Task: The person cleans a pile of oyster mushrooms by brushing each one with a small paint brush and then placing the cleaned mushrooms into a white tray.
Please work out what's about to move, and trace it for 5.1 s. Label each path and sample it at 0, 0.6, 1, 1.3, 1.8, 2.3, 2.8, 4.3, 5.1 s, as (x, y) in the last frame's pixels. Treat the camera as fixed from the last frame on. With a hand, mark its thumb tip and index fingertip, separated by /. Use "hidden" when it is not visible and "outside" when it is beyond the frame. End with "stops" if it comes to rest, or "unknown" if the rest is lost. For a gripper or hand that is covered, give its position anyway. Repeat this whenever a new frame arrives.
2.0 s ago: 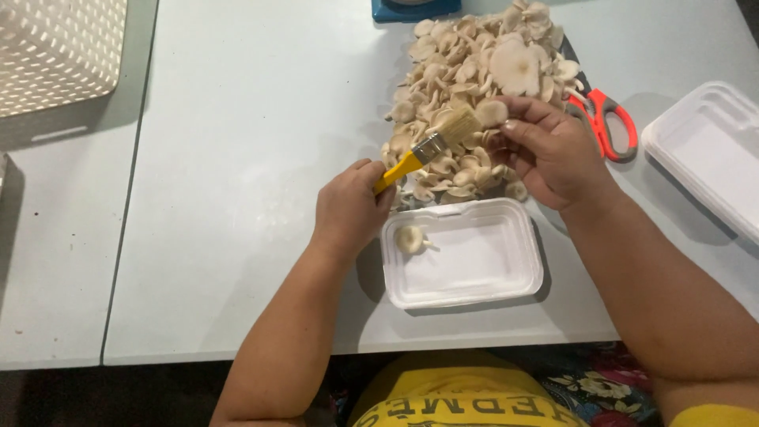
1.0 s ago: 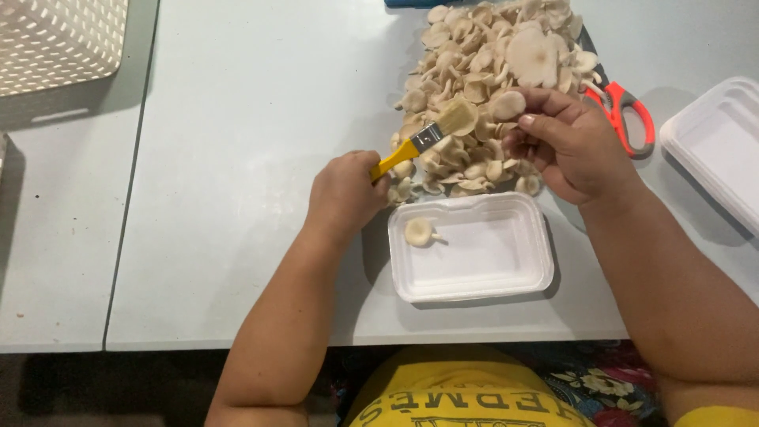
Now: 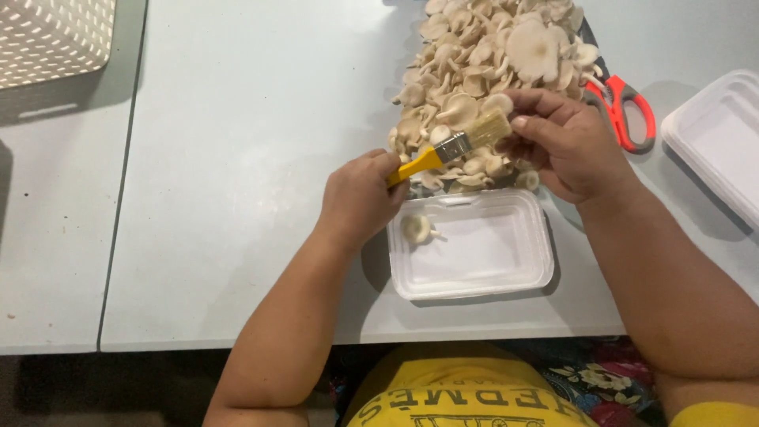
yellow-handled paint brush: (446, 152) (433, 146) (385, 109) (365, 95) (314, 169) (364, 281) (14, 329) (355, 113) (187, 110)
small beige oyster mushroom: (498, 107) (500, 111) (503, 119) (425, 251) stops
left hand: (398, 182)/(391, 185) (392, 178)/(381, 179) (352, 154)/(342, 163) (332, 143)/(320, 156) (268, 214)/(261, 226) (315, 319)/(319, 324) (44, 345)/(10, 366) (348, 130)/(333, 163) (192, 121)/(186, 147)
right hand: (516, 122)/(501, 99) (500, 132)/(500, 102) (494, 142)/(499, 120) (430, 251)/(427, 241) (443, 232)/(437, 214) (444, 229)/(439, 204) (438, 229)/(435, 204) (441, 220)/(431, 201) (442, 217)/(435, 197)

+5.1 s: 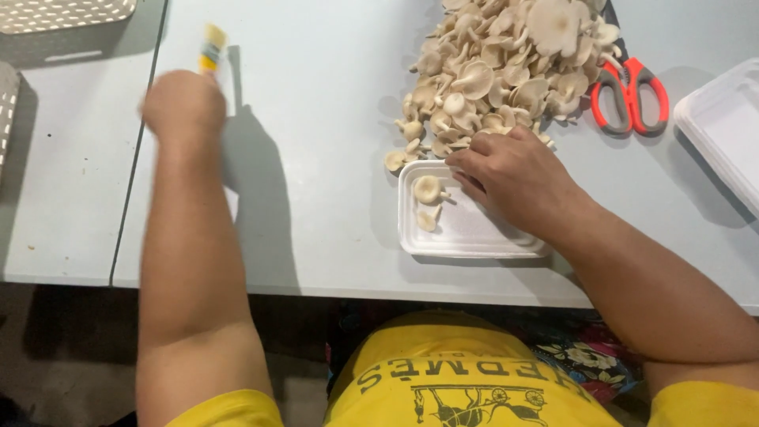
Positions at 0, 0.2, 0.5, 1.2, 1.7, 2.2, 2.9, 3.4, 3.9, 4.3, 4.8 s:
yellow-handled paint brush: (209, 62) (281, 39) (379, 49) (350, 96) (240, 68) (425, 60) (450, 79) (465, 108) (466, 117) (441, 95) (450, 101)
small round white oyster mushroom: (454, 103) (454, 103) (454, 103) (454, 103) (454, 103) (497, 88) (570, 63) (537, 78) (536, 75) (535, 73) (539, 69)
left hand: (214, 73)/(206, 101) (273, 56)/(261, 82) (369, 53)/(352, 78) (327, 110)/(309, 135) (251, 106)/(223, 124) (387, 114)/(380, 111) (408, 124)/(405, 124) (421, 142)/(419, 135) (422, 143)/(419, 134) (402, 129)/(401, 128) (413, 134)/(409, 129)
right hand: (454, 180)/(449, 160) (452, 184)/(448, 163) (456, 183)/(453, 164) (456, 179)/(456, 163) (533, 92)/(550, 88) (507, 109)/(509, 100) (568, 71)/(573, 56) (549, 88)/(544, 70) (531, 103)/(526, 76) (544, 84)/(548, 59) (554, 79)/(557, 47)

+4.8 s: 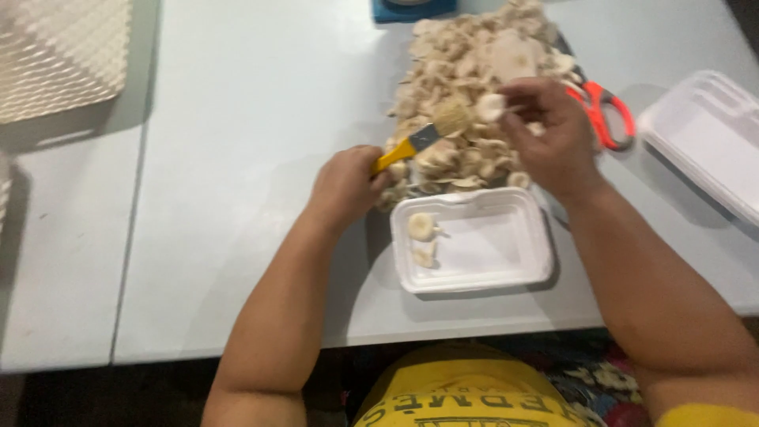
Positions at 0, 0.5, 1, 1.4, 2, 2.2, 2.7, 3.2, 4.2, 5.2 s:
yellow-handled paint brush: (417, 141) (429, 144) (426, 142) (410, 137) (407, 137) (414, 147) (394, 135) (399, 143) (407, 149) (401, 140)
small round white oyster mushroom: (490, 108) (484, 115) (479, 122) (475, 127) (482, 121) (472, 129) (448, 149) (415, 223) (414, 226) (414, 239)
left hand: (387, 174)/(384, 170) (398, 172)/(393, 177) (393, 175)/(378, 182) (386, 171)/(379, 170) (365, 168)/(365, 168) (373, 172)/(373, 172) (353, 165)/(355, 167) (358, 169)/(359, 169) (361, 174)/(362, 176) (354, 169)/(349, 176)
right hand: (503, 115)/(501, 90) (487, 131)/(484, 121) (485, 138)/(480, 122) (481, 137)/(478, 122) (485, 131)/(488, 120) (469, 147)/(470, 135) (453, 164)/(451, 155) (420, 233)/(427, 224) (425, 229)/(430, 224) (490, 125)/(489, 110)

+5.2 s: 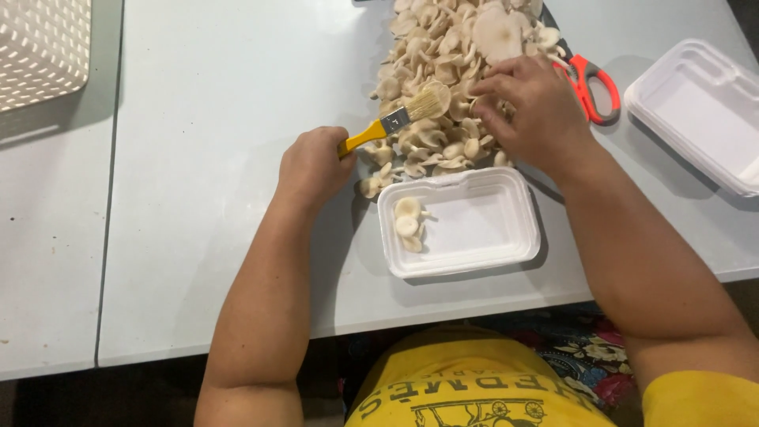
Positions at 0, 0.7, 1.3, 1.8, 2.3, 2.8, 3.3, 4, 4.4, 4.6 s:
yellow-handled paint brush: (389, 123) (393, 129) (393, 126) (400, 128) (408, 137) (404, 135) (380, 120) (387, 126) (401, 132) (385, 123)
small cream oyster mushroom: (472, 148) (472, 150) (508, 81) (463, 110) (463, 106) (463, 102) stops
left hand: (342, 156)/(337, 163) (344, 159)/(345, 161) (352, 154)/(341, 162) (359, 157)/(355, 157) (370, 163)/(369, 157) (364, 162)/(364, 158) (341, 153)/(341, 155) (350, 156)/(349, 155) (360, 158)/(357, 158) (347, 153)/(347, 155)
right hand: (480, 103)/(479, 88) (478, 152)/(466, 142) (508, 81)/(516, 79) (475, 120)/(470, 110) (466, 115)/(458, 103) (477, 117)/(468, 109) (474, 106)/(472, 96) (480, 101)/(477, 93) (467, 112)/(464, 102) (475, 102)/(478, 93)

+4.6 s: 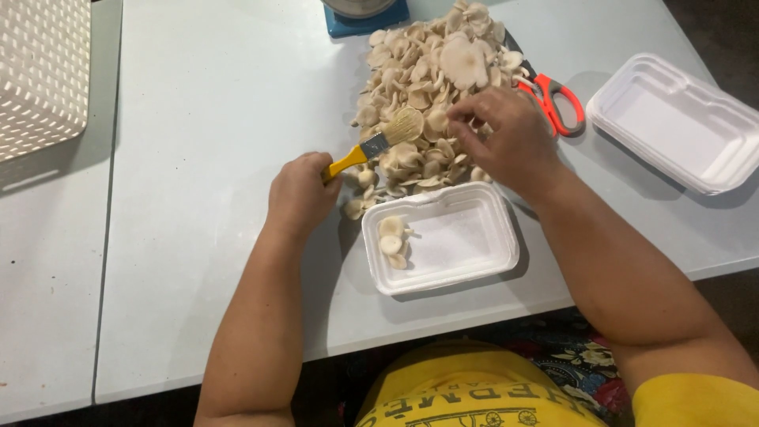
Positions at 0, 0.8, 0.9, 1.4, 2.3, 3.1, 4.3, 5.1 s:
yellow-handled paint brush: (368, 149) (372, 148) (381, 156) (375, 151) (382, 153) (389, 160) (363, 146) (361, 143)
small cream oyster mushroom: (439, 121) (437, 120) (437, 120) (438, 119) hidden hidden (380, 271) (380, 271)
left hand: (333, 179)/(334, 181) (337, 181)/(337, 182) (345, 184)/(344, 184) (339, 181)/(340, 181) (345, 182)/(345, 181) (353, 183)/(351, 182) (318, 178)/(316, 185) (323, 178)/(315, 184)
right hand: (448, 125)/(449, 117) (446, 128)/(447, 119) (439, 137)/(439, 128) (447, 127)/(449, 118) (439, 138)/(440, 131) (434, 147)/(434, 138) (406, 273)/(402, 272) (392, 198)/(391, 188)

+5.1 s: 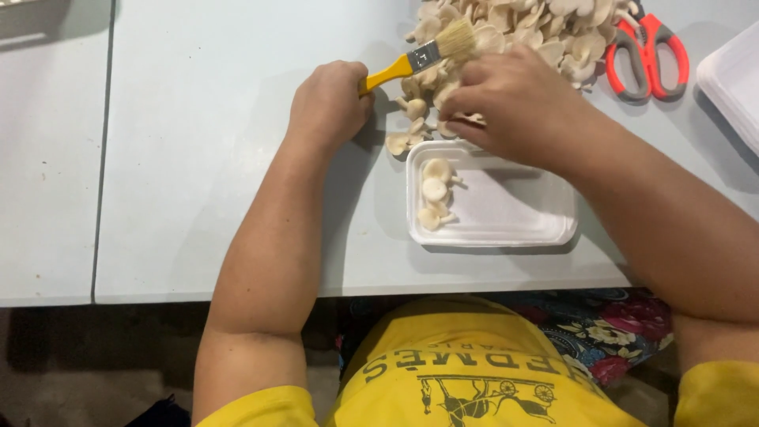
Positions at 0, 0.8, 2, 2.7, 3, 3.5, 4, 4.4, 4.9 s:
yellow-handled paint brush: (416, 59) (419, 60) (429, 65) (445, 75) (450, 83) (426, 64) (445, 84) (438, 80) (445, 86)
tiny round oyster mushroom: hidden hidden hidden (530, 47) (541, 37) (562, 19) (522, 63) stops
left hand: (362, 96)/(353, 101) (362, 96)/(365, 95) (379, 101)/(369, 107) (396, 102)/(396, 97) (398, 110)/(400, 102) (375, 101)/(363, 107) (398, 108)/(398, 106) (393, 107)/(392, 105) (401, 115)/(403, 106)
right hand: (448, 133)/(447, 121) (432, 139)/(435, 131) (503, 98)/(508, 73) (517, 65)/(528, 33) (514, 75)/(515, 45) (551, 32)/(578, 6) (511, 72)/(518, 53) (523, 76)/(525, 57) (504, 75)/(506, 52)

